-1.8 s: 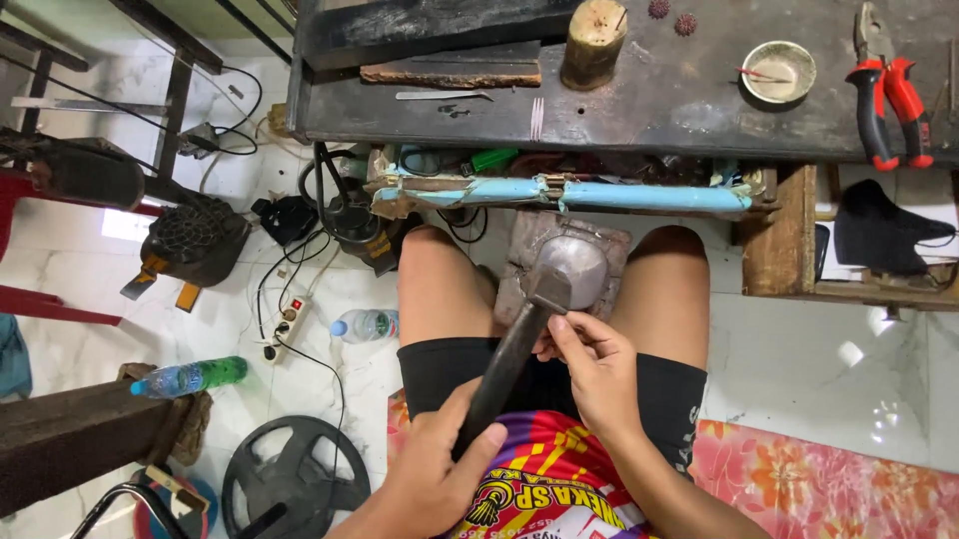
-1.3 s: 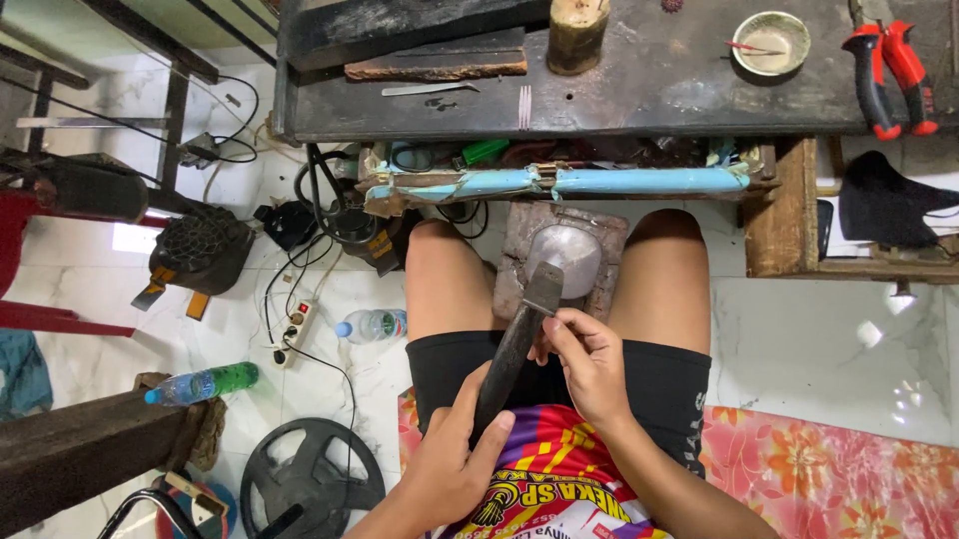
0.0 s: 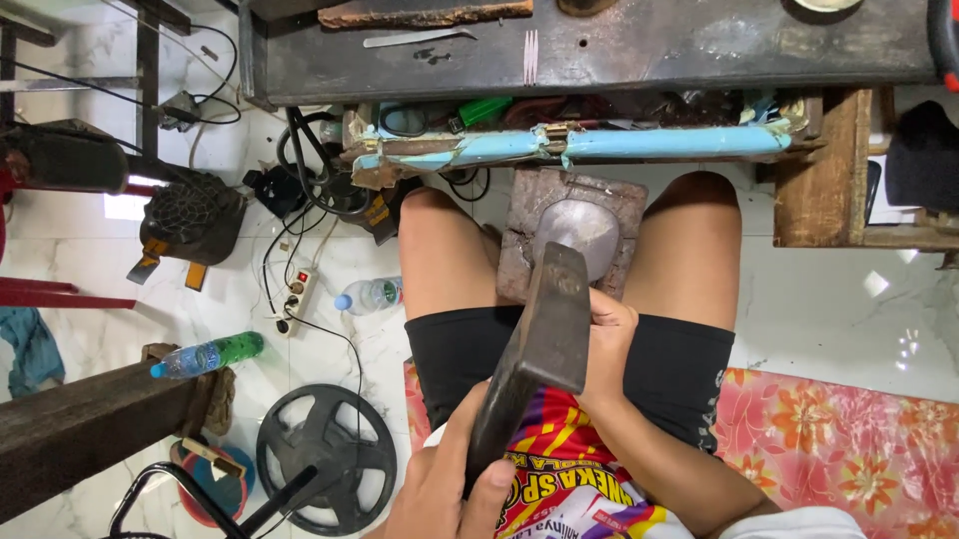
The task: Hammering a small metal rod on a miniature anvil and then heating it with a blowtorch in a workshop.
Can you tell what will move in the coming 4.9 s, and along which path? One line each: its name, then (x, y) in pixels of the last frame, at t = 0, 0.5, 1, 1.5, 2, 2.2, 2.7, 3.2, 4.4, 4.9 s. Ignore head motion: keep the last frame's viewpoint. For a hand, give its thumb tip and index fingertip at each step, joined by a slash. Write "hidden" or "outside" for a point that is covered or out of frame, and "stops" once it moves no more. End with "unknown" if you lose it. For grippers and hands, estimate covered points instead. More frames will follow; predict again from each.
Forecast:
dark-handled steel hammer: (536, 347) (520, 332) (525, 339) (526, 338) (521, 334) (525, 337) (529, 332) (526, 331) (494, 315) (494, 320)
left hand: (507, 448)/(494, 377) (500, 414)/(507, 362) (497, 436)/(492, 373) (498, 422)/(502, 370) (501, 418)/(498, 365) (501, 422)/(502, 367) (502, 425)/(500, 366) (502, 416)/(502, 364) (492, 376)/(497, 347) (480, 391)/(501, 343)
right hand: (557, 300)/(560, 332) (557, 300)/(544, 329) (550, 295)/(538, 304) (553, 301)/(544, 324) (559, 299)/(549, 331) (552, 295)/(548, 328) (558, 298)/(549, 333) (563, 302)/(546, 323) (583, 303)/(569, 305) (563, 295)/(551, 308)

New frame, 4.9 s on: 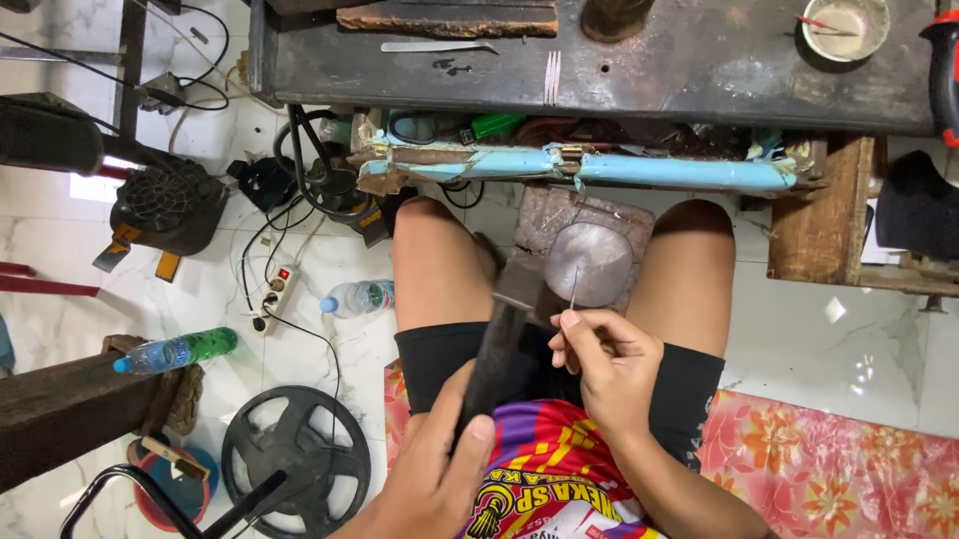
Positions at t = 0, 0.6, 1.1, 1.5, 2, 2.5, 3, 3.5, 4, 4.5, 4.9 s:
dark-handled steel hammer: (502, 337) (542, 342) (546, 351) (540, 351) (525, 346) (491, 337) (498, 338) (495, 336) (544, 357) (545, 343) (542, 345)
left hand: (488, 411)/(506, 361) (518, 427)/(521, 360) (523, 439)/(525, 369) (517, 432)/(518, 364) (507, 423)/(523, 363) (484, 388)/(484, 381) (488, 385)/(489, 374) (486, 407)/(488, 359) (529, 428)/(524, 396) (529, 410)/(522, 388) (526, 417)/(527, 391)
right hand: (569, 314)/(555, 327) (573, 320)/(560, 347) (567, 321)/(557, 332) (572, 314)/(556, 332) (570, 310)/(557, 331) (562, 344)/(556, 339) (578, 332)/(558, 331) (567, 314)/(558, 332) (564, 323)/(559, 349) stops

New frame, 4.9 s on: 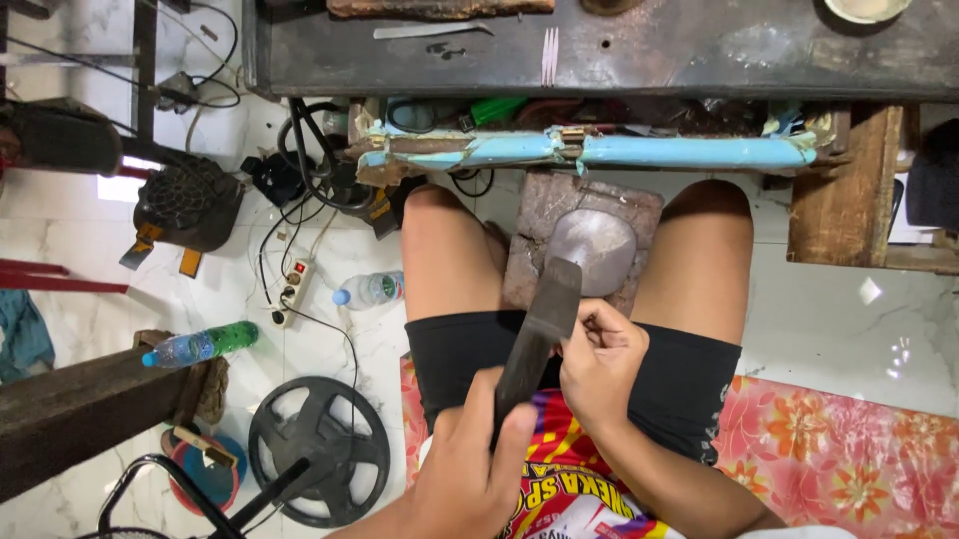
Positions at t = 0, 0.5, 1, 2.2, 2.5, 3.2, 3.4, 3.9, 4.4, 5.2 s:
dark-handled steel hammer: (539, 332) (545, 330) (544, 352) (550, 346) (546, 348) (545, 323) (545, 339) (549, 333) stops
left hand: (523, 407)/(526, 380) (526, 402)/(523, 382) (526, 429)/(526, 396) (523, 425)/(526, 396) (523, 424)/(525, 398) (527, 392)/(524, 372) (525, 416)/(526, 391) (527, 407)/(523, 385) (526, 397)/(522, 371) (530, 399)/(526, 378)
right hand: (565, 307)/(559, 338) (565, 304)/(559, 335) (570, 319)/(559, 334) (561, 318)/(562, 346) (567, 315)/(562, 341) (567, 309)/(562, 344) (568, 318)/(558, 335) (564, 309)/(555, 336) (567, 307)/(559, 344) (572, 321)/(579, 355)

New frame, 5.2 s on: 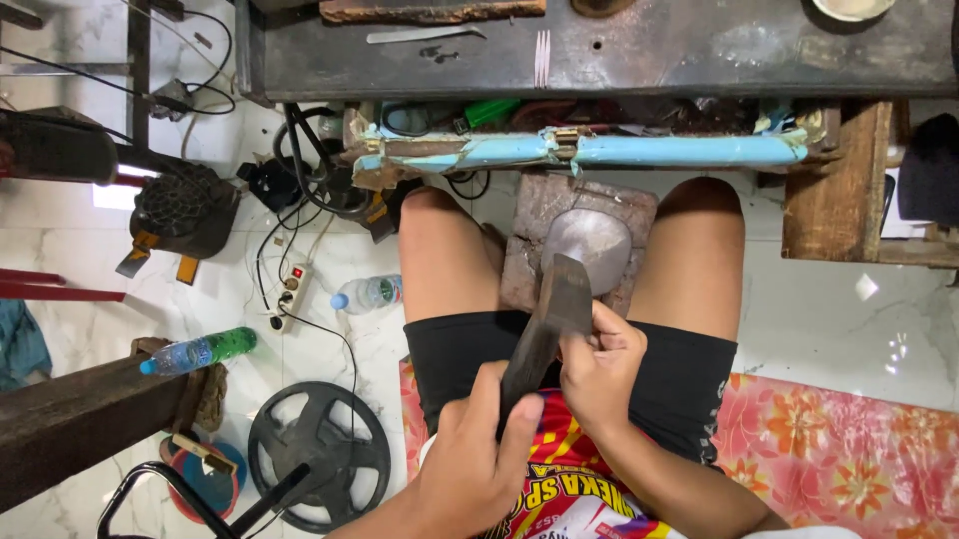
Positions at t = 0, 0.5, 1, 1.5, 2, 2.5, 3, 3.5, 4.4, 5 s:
dark-handled steel hammer: (547, 326) (545, 340) (540, 328) (542, 329) (537, 324) (513, 328) (510, 327) (545, 333) (544, 338) (489, 311)
left hand: (529, 399)/(525, 379) (527, 416)/(524, 390) (524, 405)/(523, 373) (527, 401)/(522, 376) (524, 393)/(520, 373) (505, 372)/(501, 372) (495, 399)/(502, 379) (528, 405)/(523, 377) (525, 406)/(521, 384) (490, 358)/(487, 364)
right hand: (570, 321)/(577, 355) (569, 325)/(563, 349) (560, 314)/(553, 344) (565, 317)/(557, 355) (566, 323)/(556, 352) (570, 304)/(553, 322) (563, 308)/(540, 325) (570, 317)/(565, 352) (565, 319)/(551, 334) (574, 304)/(558, 319)

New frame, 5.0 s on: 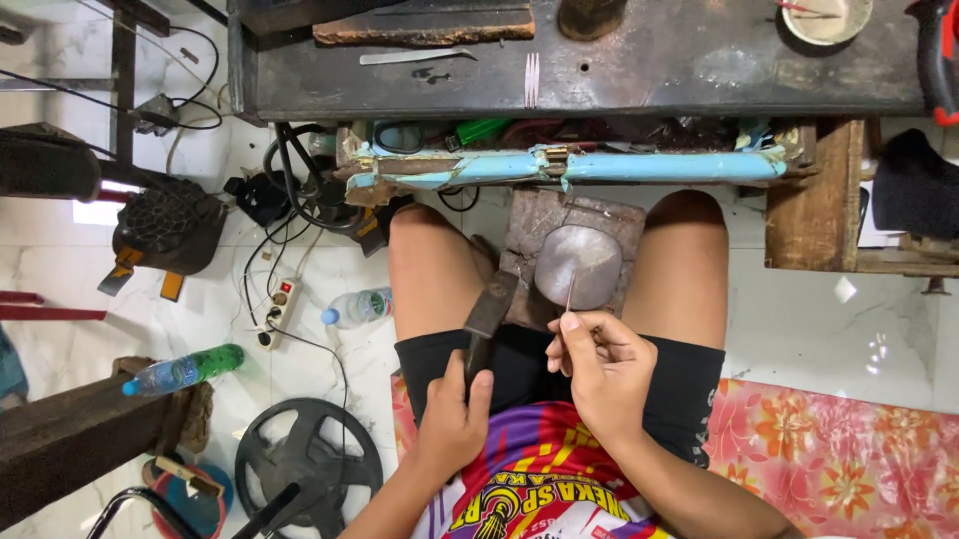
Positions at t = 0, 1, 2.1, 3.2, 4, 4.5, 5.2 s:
dark-handled steel hammer: (484, 325) (531, 359) (538, 353) (543, 360) (541, 357) (537, 342) (541, 354)
left hand: (486, 372)/(482, 378) (507, 436)/(507, 411) (521, 431)/(518, 407) (525, 438)/(522, 414) (521, 439)/(518, 414) (523, 419)/(519, 401) (525, 433)/(519, 416)
right hand: (568, 318)/(553, 333) (549, 338)/(534, 348) (554, 326)/(545, 352) (555, 331)/(538, 339) (556, 332)/(544, 347) (552, 327)/(544, 353) (552, 334)/(538, 348)

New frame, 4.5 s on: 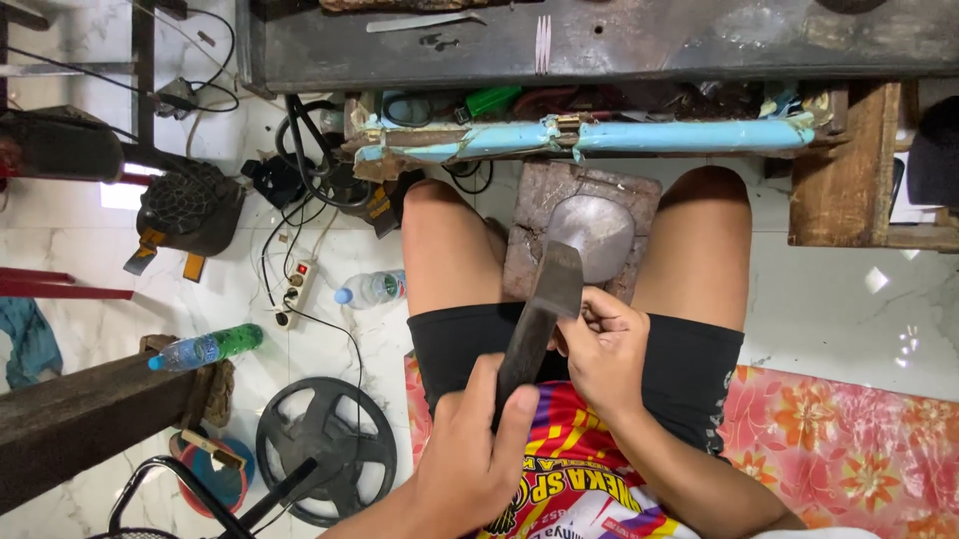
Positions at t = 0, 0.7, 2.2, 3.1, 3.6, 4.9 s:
dark-handled steel hammer: (542, 314) (546, 326) (542, 316) (544, 314) (550, 318) (515, 326)
left hand: (525, 390)/(523, 374) (527, 403)/(523, 388) (524, 387)/(525, 371) (528, 384)/(527, 371) (529, 398)/(528, 377) (499, 360)/(498, 345)
right hand: (558, 300)/(550, 326) (558, 307)/(543, 320) (563, 297)/(557, 337) (566, 302)/(567, 343) (567, 317)/(549, 327) (579, 297)/(557, 319)

